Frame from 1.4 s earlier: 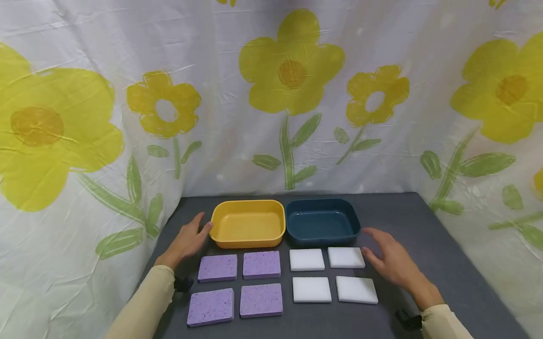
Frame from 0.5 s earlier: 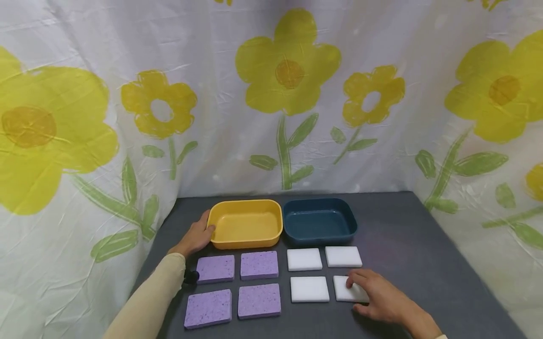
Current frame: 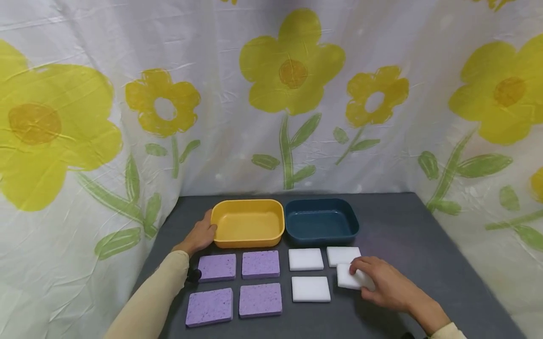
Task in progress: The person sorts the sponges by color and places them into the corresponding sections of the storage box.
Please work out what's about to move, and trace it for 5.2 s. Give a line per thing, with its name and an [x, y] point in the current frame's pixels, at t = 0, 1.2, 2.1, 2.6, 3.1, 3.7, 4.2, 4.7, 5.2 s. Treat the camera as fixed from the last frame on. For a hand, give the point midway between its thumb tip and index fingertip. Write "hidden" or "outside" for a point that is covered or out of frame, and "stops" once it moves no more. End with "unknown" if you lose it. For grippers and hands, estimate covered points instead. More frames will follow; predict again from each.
white sponge: [354, 277] [272, 214] [241, 222] [233, 229] [228, 227] stops
right hand: [350, 281] [268, 218] [237, 224] [232, 233] [227, 230] [232, 227] [233, 229] [241, 226] [255, 233]

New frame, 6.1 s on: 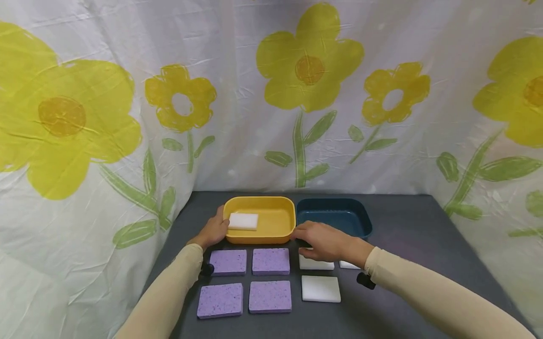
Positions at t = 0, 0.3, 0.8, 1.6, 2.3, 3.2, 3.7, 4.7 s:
white sponge: [321, 288] [321, 288] [321, 288] [322, 291] [321, 291] [311, 262] [295, 246] [266, 223]
right hand: [289, 246] [300, 259] [314, 281] [322, 295] [321, 295] [312, 265] [297, 248] [269, 226]

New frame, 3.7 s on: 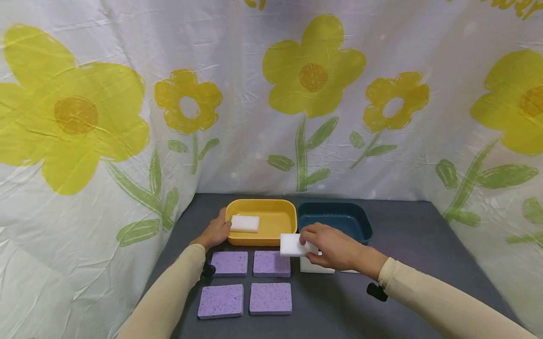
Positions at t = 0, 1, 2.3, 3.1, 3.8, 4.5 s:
white sponge: [298, 245] [270, 223] [254, 212] [249, 217] [245, 218] [244, 219]
right hand: [299, 250] [271, 228] [255, 215] [248, 220] stops

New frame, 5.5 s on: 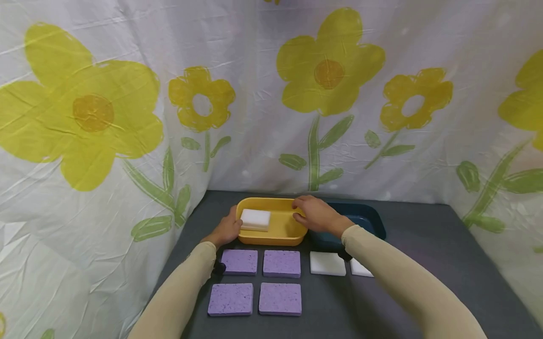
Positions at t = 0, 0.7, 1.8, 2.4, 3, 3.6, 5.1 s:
white sponge: [327, 264] [327, 264] [327, 264] [331, 265] [330, 265] [328, 263] [293, 224]
right hand: [288, 212] [310, 226] [317, 252] [322, 264] [322, 264] [323, 263] [290, 223]

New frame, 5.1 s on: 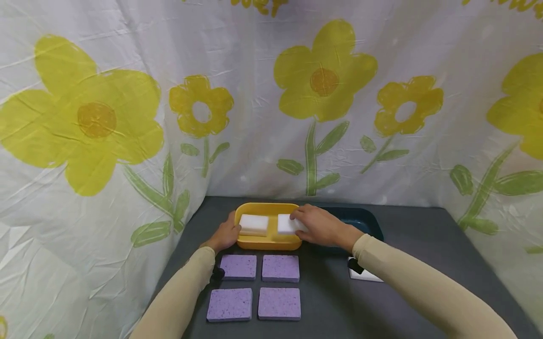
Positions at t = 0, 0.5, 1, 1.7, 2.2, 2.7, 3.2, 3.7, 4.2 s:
white sponge: [291, 224] [286, 220] [283, 224] [282, 229] stops
right hand: [289, 226] [283, 222] [279, 225] [277, 230] [276, 231] [276, 232] [278, 228] [285, 227] [298, 231]

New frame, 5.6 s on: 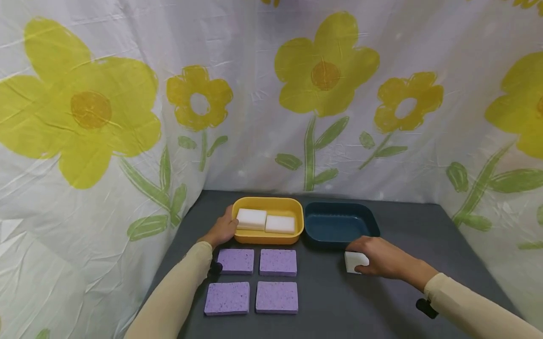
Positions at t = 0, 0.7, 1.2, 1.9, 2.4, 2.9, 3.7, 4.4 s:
white sponge: [359, 263] [362, 263] [363, 263] [357, 261] [342, 248] [326, 231] [294, 216] [284, 217]
right hand: [344, 260] [359, 268] [357, 268] [355, 262] [342, 245] [323, 228] [293, 215] [282, 218]

